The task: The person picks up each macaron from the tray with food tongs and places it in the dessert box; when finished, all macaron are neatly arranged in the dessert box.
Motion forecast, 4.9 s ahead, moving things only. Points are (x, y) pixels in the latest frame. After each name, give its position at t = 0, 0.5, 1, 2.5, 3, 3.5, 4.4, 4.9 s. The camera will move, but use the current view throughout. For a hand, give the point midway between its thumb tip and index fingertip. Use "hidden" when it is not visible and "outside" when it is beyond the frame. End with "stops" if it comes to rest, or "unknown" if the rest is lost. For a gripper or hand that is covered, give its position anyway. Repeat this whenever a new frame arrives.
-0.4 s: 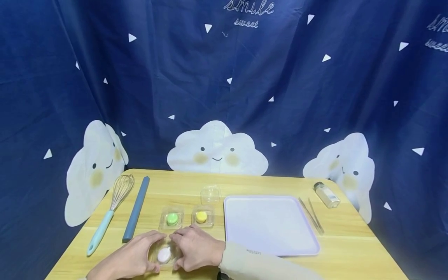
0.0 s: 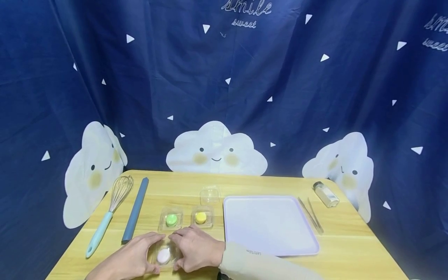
clear plastic dessert box lid: (209, 194) (209, 194) (209, 194) (209, 194) (209, 194) (210, 189) (206, 171) (205, 173)
left hand: (162, 255) (162, 254) (158, 236) (200, 183) (202, 188) (204, 188) (200, 170) (200, 172)
right hand: (168, 254) (169, 253) (170, 238) (214, 184) (213, 194) (210, 188) (210, 170) (209, 172)

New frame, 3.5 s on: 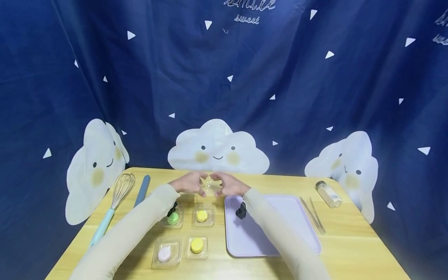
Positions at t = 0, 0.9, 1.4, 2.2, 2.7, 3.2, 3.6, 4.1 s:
clear plastic dessert box lid: (211, 187) (208, 170) (206, 172) (207, 172) (206, 176) (202, 207) (199, 237) (199, 243)
left hand: (205, 187) (201, 169) (201, 170) (200, 171) (200, 177) (199, 207) (195, 237) (195, 247)
right hand: (211, 187) (211, 168) (211, 170) (207, 174) (206, 176) (202, 208) (198, 238) (199, 244)

